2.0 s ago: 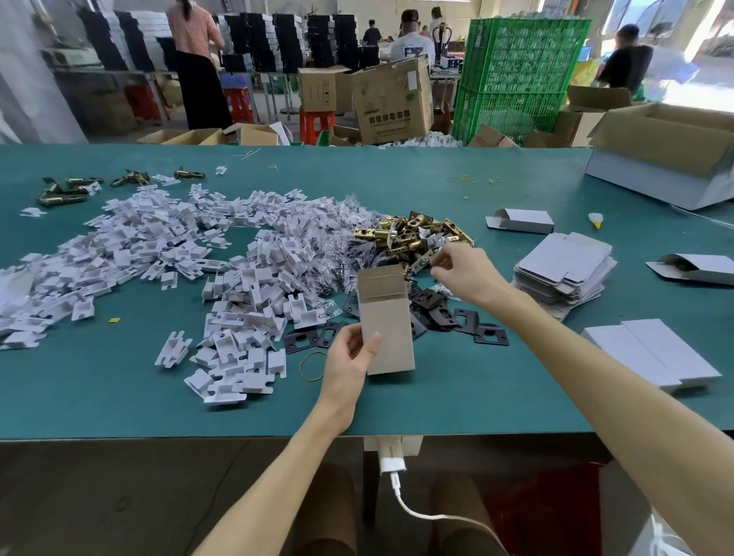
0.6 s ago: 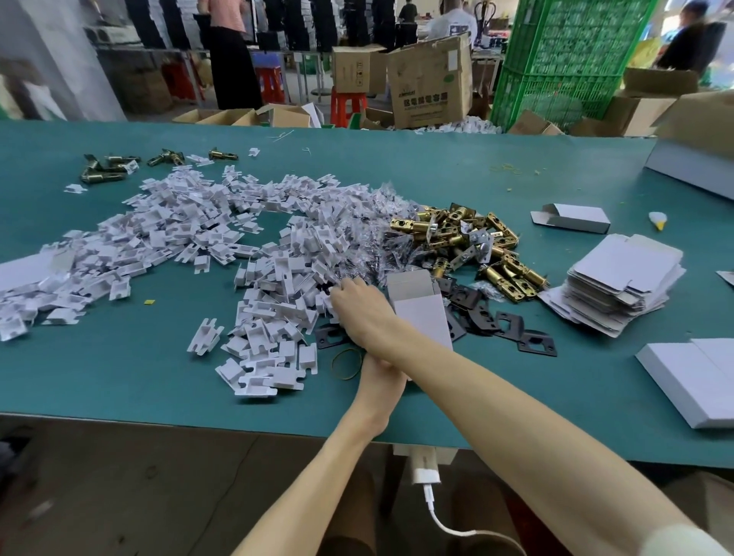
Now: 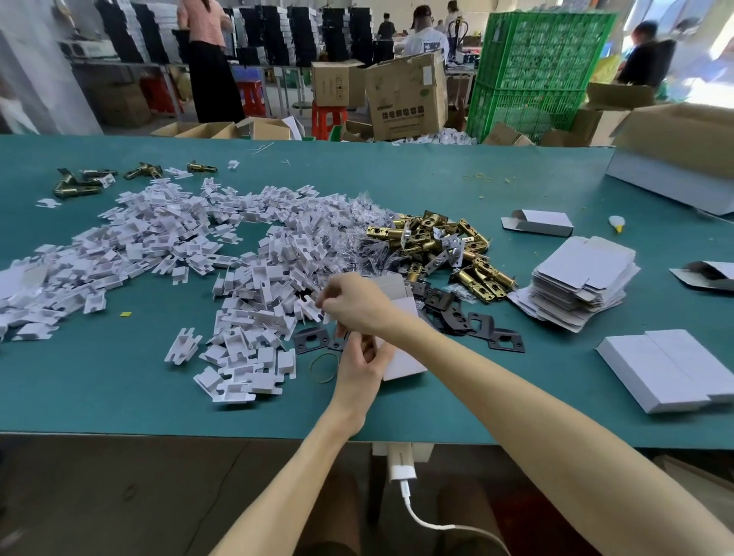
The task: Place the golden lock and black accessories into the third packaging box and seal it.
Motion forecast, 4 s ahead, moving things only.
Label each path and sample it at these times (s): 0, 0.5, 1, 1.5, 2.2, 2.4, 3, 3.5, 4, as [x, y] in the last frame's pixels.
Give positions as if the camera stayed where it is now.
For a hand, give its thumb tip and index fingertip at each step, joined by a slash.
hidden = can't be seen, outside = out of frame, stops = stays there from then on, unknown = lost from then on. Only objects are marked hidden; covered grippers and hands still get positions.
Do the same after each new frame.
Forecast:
white packaging box: [400, 332] [401, 337] [399, 334] [406, 332] [403, 333] [402, 332] [387, 326] [392, 329] [395, 331]
small clear bag of screws: [320, 302] [360, 287] [402, 271] [403, 282] hidden hidden hidden hidden hidden
left hand: [393, 341]/[386, 332] [394, 337]/[385, 328] [395, 339]/[385, 328] [401, 342]/[390, 324] [402, 341]/[390, 323] [396, 338]/[387, 325] [376, 336]/[372, 329] [382, 336]/[376, 329] [386, 337]/[378, 329]
right hand: [330, 303]/[325, 309] [353, 289]/[355, 290] [396, 275]/[403, 279] [406, 281]/[406, 270] [409, 289]/[406, 284] [418, 280]/[410, 282] [422, 293]/[427, 282] [433, 300]/[442, 291] [439, 325]/[461, 315]

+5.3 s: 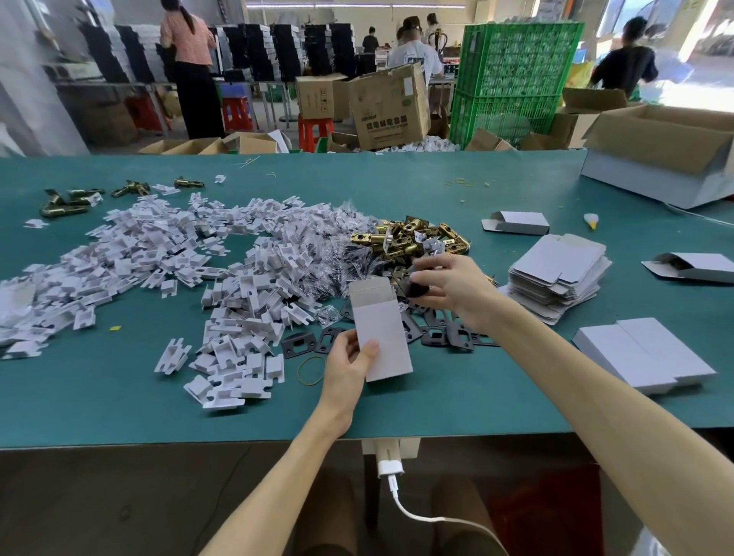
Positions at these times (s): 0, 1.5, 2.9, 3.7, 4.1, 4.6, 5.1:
white packaging box: [382, 332] [387, 341] [405, 348] [408, 357] stops
left hand: [374, 340]/[366, 331] [381, 342]/[373, 331] [394, 342]/[386, 302] [391, 324]/[398, 321] [390, 325]/[392, 323] [393, 326]/[399, 312] [405, 326]/[406, 326]
right hand: [411, 280]/[411, 268] [385, 306]/[372, 303] [415, 337]/[423, 302] [421, 354]/[422, 327] [432, 337]/[425, 325] [428, 332]/[440, 314] [428, 337]/[430, 323]

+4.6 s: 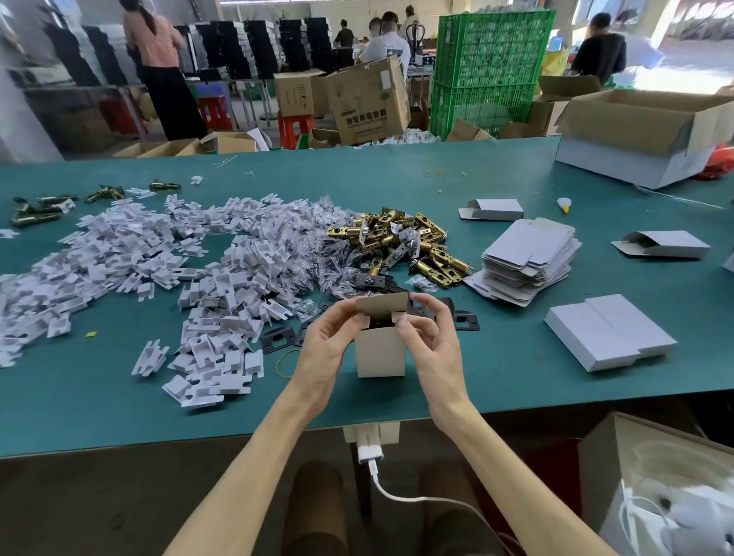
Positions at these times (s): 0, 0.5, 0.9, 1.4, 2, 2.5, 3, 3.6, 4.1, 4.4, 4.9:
white packaging box: [381, 345] [381, 349] [382, 346] [380, 348] [382, 349] [381, 351] [383, 350] [381, 346] [375, 332] [370, 327] [488, 332]
left hand: [365, 314]/[370, 300] [375, 313]/[378, 313] [380, 330]/[385, 310] [377, 324]/[385, 306] [374, 325]/[387, 308] [374, 329]/[382, 311] [374, 325]/[387, 315] [376, 323]/[384, 320] [371, 347]/[364, 320] [353, 332]/[362, 317] [356, 337]/[370, 327]
right hand: [399, 317]/[410, 300] [399, 323]/[401, 309] [398, 330]/[398, 311] [401, 317]/[394, 310] [399, 317]/[397, 319] [402, 336]/[392, 315] [403, 337]/[394, 323] [405, 339]/[396, 323] [363, 365]/[403, 289] [354, 351]/[403, 285] [469, 360]/[507, 304]

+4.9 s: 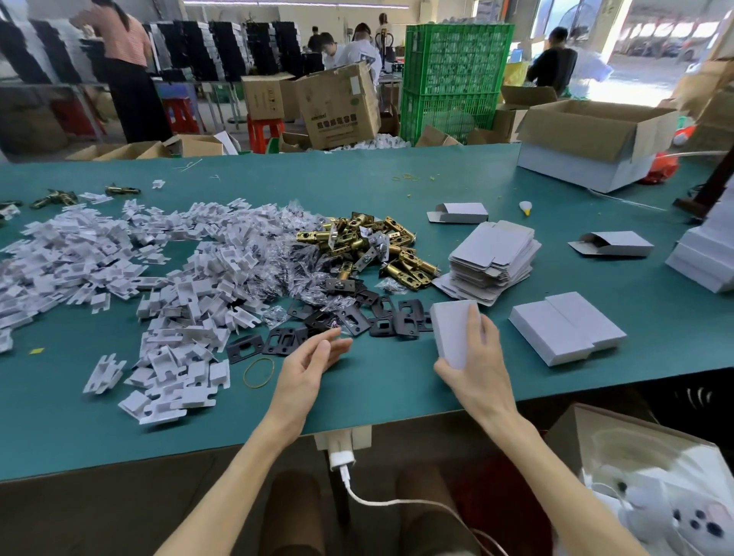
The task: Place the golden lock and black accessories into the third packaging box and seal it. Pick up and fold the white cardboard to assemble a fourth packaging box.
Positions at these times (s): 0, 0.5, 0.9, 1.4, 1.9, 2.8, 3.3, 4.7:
white packaging box: [455, 332] [492, 336] [520, 336] [532, 333] stops
white cardboard box blank: [493, 244] [493, 244] [493, 244] [493, 244] [492, 244] [341, 331] [332, 344] [345, 357]
sealed white box: [552, 331] [552, 331] [559, 329] [575, 323] stops
sealed white box: [586, 319] [586, 319] [592, 317] [604, 312] stops
left hand: [326, 343]/[340, 332] [327, 344]/[342, 336] [327, 347]/[344, 340] [330, 348]/[346, 341] [334, 350]/[348, 346] [342, 349]/[338, 353] [335, 362]/[333, 340] [329, 343]/[336, 334]
right hand: [438, 361]/[473, 304] [417, 331]/[434, 304] [464, 330]/[472, 311] [463, 288]/[462, 286] [478, 268]/[480, 272] [390, 338]/[391, 329] [374, 359]/[377, 333] [369, 340]/[375, 369]

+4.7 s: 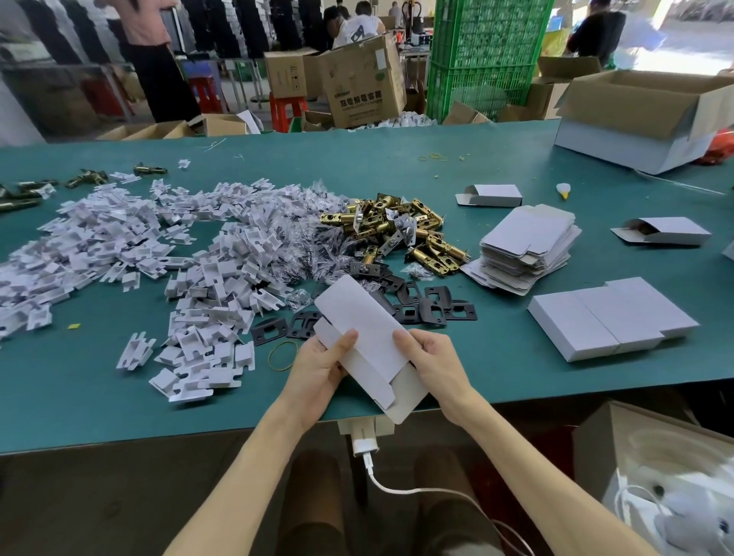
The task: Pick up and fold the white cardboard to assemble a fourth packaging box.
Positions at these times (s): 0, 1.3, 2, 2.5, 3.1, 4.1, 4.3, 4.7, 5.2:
white cardboard box blank: [369, 344] [381, 359] [384, 358] [383, 364] [385, 371] [382, 377] stops
left hand: [353, 329]/[359, 320] [361, 335]/[369, 339] [370, 334]/[354, 307] [375, 337]/[365, 307] [360, 330]/[372, 334] [367, 333]/[364, 316] [371, 336]/[366, 315] [369, 336]/[365, 315] [368, 337]/[367, 329]
right hand: [394, 327]/[398, 356] [398, 330]/[386, 337] [403, 323]/[404, 301] [398, 327]/[402, 305] [397, 331]/[388, 326] [390, 334]/[392, 312] [389, 334]/[392, 311] [390, 336]/[396, 326] [389, 335]/[400, 325]

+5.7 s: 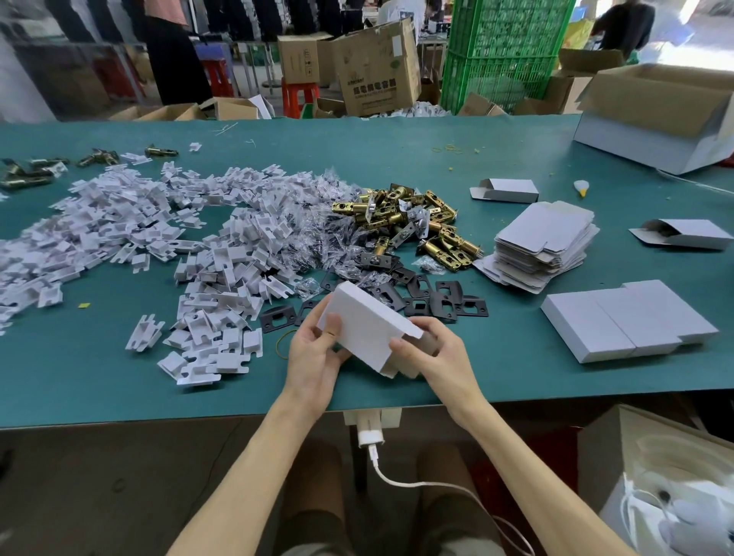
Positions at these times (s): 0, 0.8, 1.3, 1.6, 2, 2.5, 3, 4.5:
white cardboard box blank: [373, 329] [398, 320] [399, 320] [403, 314] [412, 317] [413, 318] [413, 319] [429, 326]
left hand: [337, 311]/[338, 296] [364, 333]/[349, 303] [364, 332]/[348, 304] [362, 330]/[353, 302] [379, 332]/[367, 302] [367, 336]/[363, 309] [363, 338]/[361, 310] [375, 347]/[372, 317]
right hand: [391, 339]/[402, 323] [423, 317]/[432, 308] [426, 316]/[432, 310] [429, 315]/[443, 296] [430, 314]/[443, 304] [426, 315]/[424, 309] [424, 317]/[421, 311] [438, 320]/[444, 308]

